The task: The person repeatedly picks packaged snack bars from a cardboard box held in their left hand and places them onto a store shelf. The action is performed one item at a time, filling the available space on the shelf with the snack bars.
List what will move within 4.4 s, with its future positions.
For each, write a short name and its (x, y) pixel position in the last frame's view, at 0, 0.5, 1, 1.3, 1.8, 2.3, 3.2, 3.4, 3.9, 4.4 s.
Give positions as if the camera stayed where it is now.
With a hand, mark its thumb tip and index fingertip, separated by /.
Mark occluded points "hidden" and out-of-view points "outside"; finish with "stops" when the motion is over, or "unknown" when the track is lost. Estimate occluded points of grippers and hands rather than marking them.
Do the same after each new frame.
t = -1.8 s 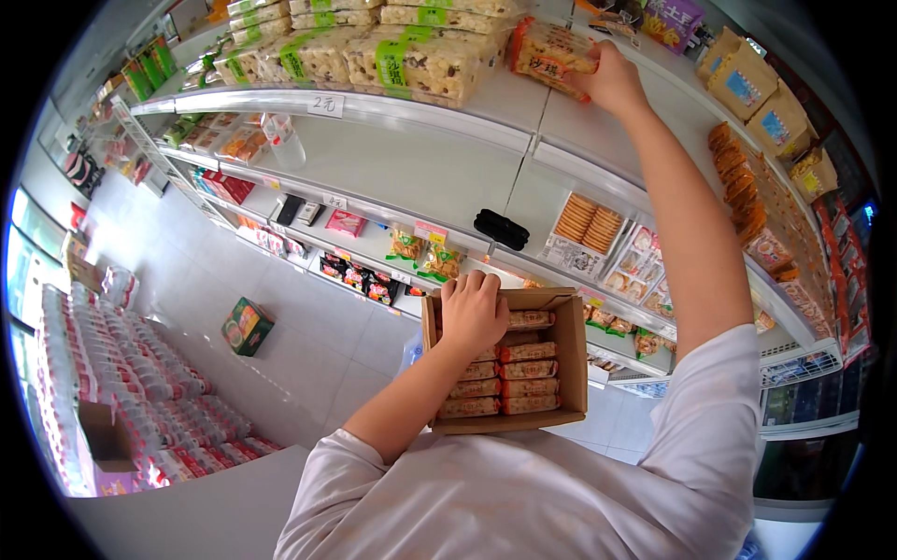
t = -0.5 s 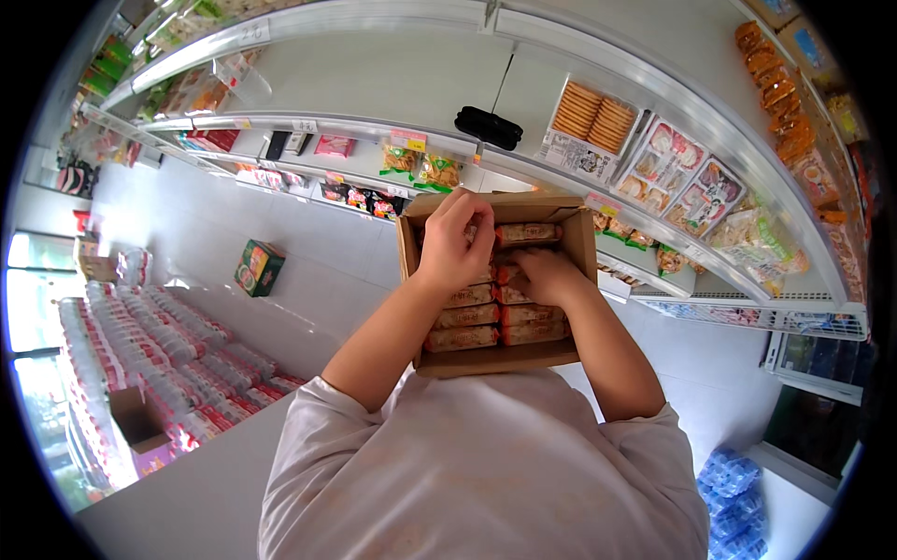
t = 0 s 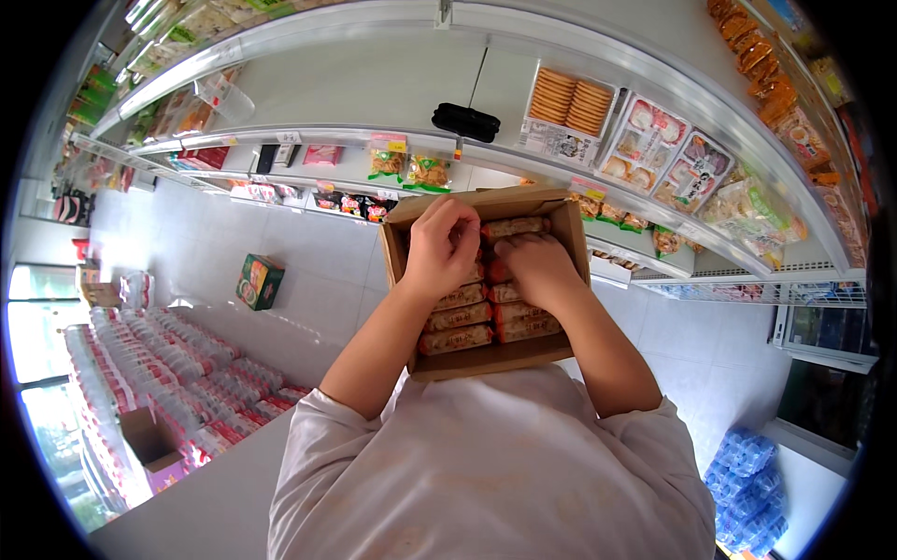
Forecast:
orange-wrapped snack bar: (507, 270) (516, 281) (506, 238) (516, 240) (513, 237) (517, 245) (523, 252) (516, 253) (515, 240) (549, 25)
left hand: (471, 224)/(472, 223) (496, 230)/(512, 221) (471, 209)/(463, 196) (465, 200)/(469, 208) (458, 195)/(462, 215) (463, 207)/(460, 226) (463, 212)/(460, 235) (458, 213)/(460, 237) (460, 208)/(465, 233) (455, 194)/(452, 198)
right hand: (519, 274)/(504, 252) (531, 275)/(533, 254) (559, 235)/(553, 240) (577, 230)/(567, 237) (572, 227)/(564, 241) (579, 233)/(570, 247) (579, 239)/(576, 254) (579, 243)/(578, 260) (569, 234)/(566, 228) (607, 66)/(616, 29)

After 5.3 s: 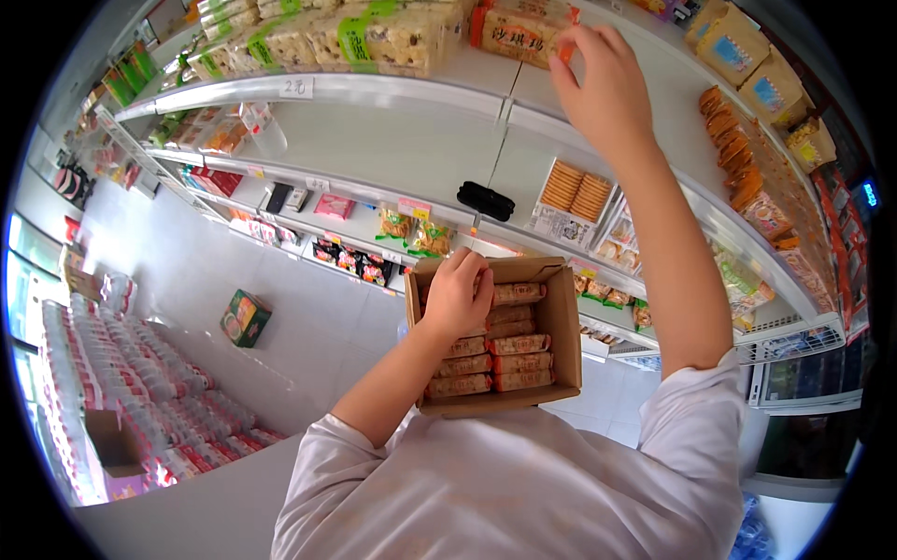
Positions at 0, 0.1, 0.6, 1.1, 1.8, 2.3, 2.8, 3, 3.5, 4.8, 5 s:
orange-wrapped snack bar: (519, 344) (519, 344) (507, 349) (514, 347) (512, 287) (501, 279) (503, 276) (502, 274) (514, 276) (514, 298) (507, 306)
left hand: (484, 272)/(483, 273) (484, 273)/(480, 272) (489, 277)/(486, 278) (493, 282)/(488, 281) (484, 260)/(490, 250) (470, 251)/(475, 240) (474, 248)/(479, 239) (472, 248)/(477, 240) (485, 266)/(477, 259) (473, 255)/(472, 285) (469, 254)/(471, 284)
right hand: (555, 60)/(567, 39) (541, 154)/(547, 152) (514, 368)/(503, 339) (530, 362)/(517, 342) (643, 411)/(647, 339) (665, 499)/(716, 417) (666, 506)/(727, 432) (662, 511)/(724, 454) (553, 277)/(545, 284) (559, 280)/(550, 292) (549, 297)/(553, 311)

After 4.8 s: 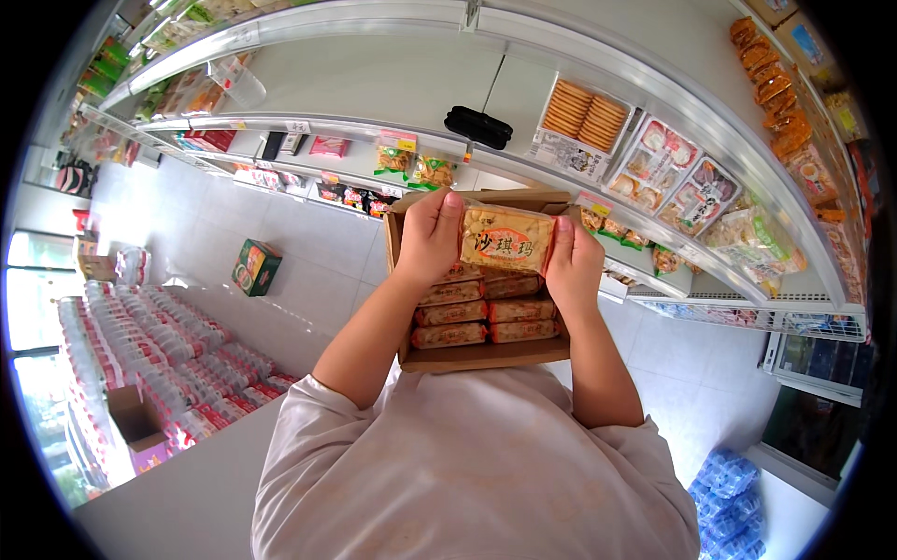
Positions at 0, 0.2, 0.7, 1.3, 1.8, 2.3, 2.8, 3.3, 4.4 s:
orange-wrapped snack bar: (506, 238) (498, 248) (517, 244) (514, 249) (514, 251) (511, 207) outside outside hidden
left hand: (455, 190)/(456, 224) (453, 188)/(458, 222) (470, 203)/(467, 231) (463, 204)/(460, 231) (467, 218)/(463, 240) (434, 194)/(448, 218) (470, 202)/(462, 202) (471, 202)/(463, 202) (476, 218)/(470, 219)
right hand: (560, 217)/(551, 231) (548, 238)/(553, 254) (575, 224)/(560, 231) (571, 229)/(556, 235) (571, 228)/(562, 234) (536, 222)/(541, 174) outside outside (522, 337)/(512, 307)

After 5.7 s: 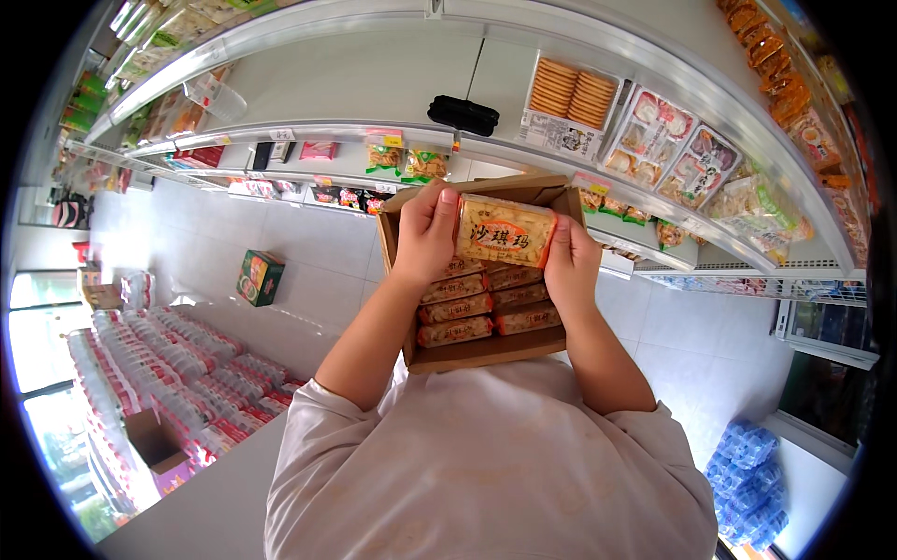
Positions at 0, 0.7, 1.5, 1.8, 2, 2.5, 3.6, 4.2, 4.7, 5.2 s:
orange-wrapped snack bar: (506, 232) (512, 241) (518, 242) (514, 239) (509, 229) (526, 151) outside hidden hidden hidden
orange-wrapped snack bar: (527, 321) (527, 321) (527, 321) (527, 321) (527, 321) (527, 321) (527, 321) (527, 321) (527, 327) (541, 282)
left hand: (452, 189)/(455, 216) (458, 203)/(454, 225) (465, 209)/(452, 231) (453, 192)/(451, 223) (451, 188)/(453, 217) (435, 181)/(436, 179) (461, 195)/(457, 190) (463, 195)/(459, 193) (456, 196)/(454, 192) (484, 215)/(488, 216)
right hand: (560, 218)/(545, 221) (567, 225)/(552, 237) (574, 224)/(558, 239) (564, 229)/(565, 241) (556, 233)/(563, 217) (563, 186)/(581, 127) outside (528, 305)/(535, 287) (503, 345)/(508, 308) (571, 291)/(549, 265)

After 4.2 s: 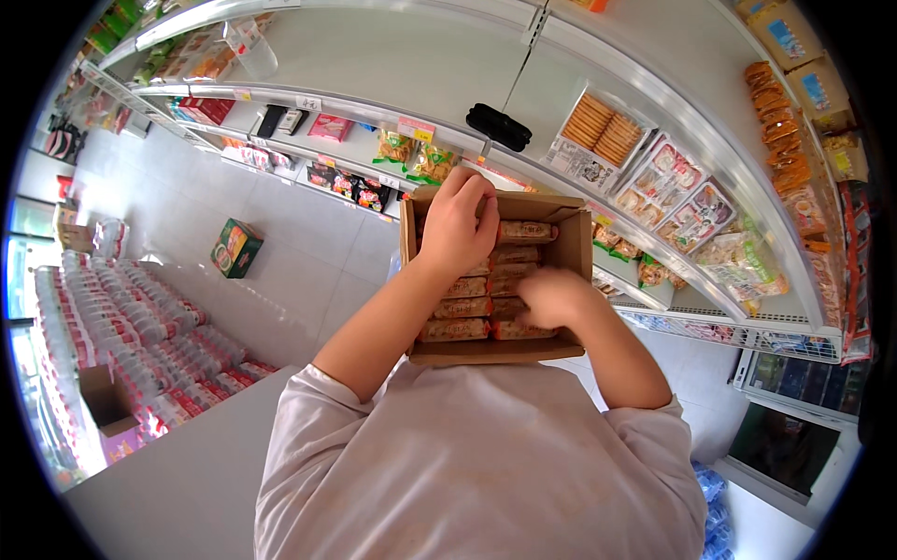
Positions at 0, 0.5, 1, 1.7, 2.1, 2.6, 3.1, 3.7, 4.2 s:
orange-wrapped snack bar: (521, 329) (521, 337) (557, 292) (541, 236) (538, 238) (542, 238) stops
left hand: (491, 201)/(489, 198) (484, 200)/(483, 196) (506, 223)/(509, 225) (512, 218)/(520, 203) (490, 200)/(488, 227) (493, 210)/(481, 222) (497, 209)/(482, 225) (497, 219)/(479, 234) (483, 199)/(485, 229)
right hand: (524, 316)/(531, 301) (497, 351)/(501, 317) (578, 305)/(565, 278) (592, 237)/(571, 232) (588, 239)/(582, 234) (595, 229)/(584, 242) (593, 234)/(586, 243) (587, 233)/(577, 238) (559, 261)/(561, 220)

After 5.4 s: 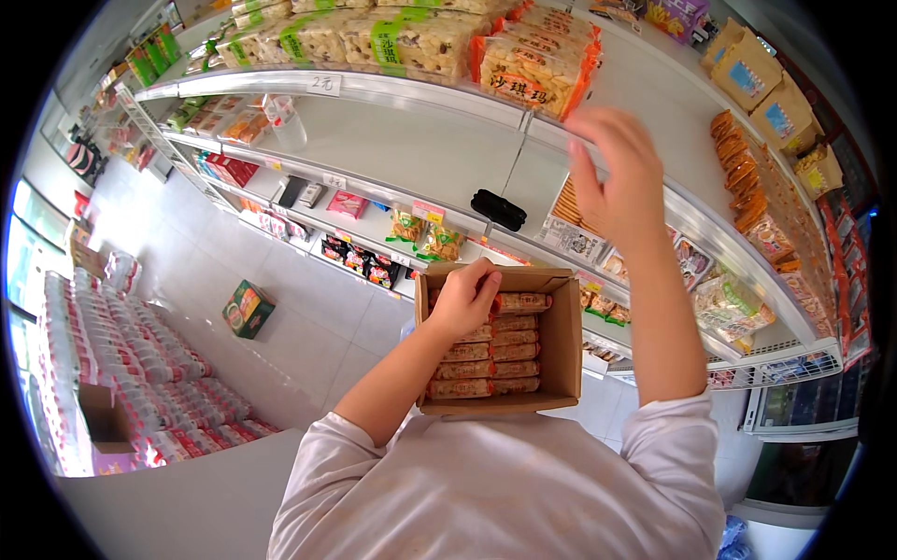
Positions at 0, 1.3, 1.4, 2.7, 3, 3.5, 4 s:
right hand: (574, 144)/(576, 127) (504, 338)/(507, 317) (509, 341)/(512, 322) (566, 310)/(560, 323) (560, 315)/(558, 330) (563, 312)/(547, 324) (561, 309)/(542, 316)

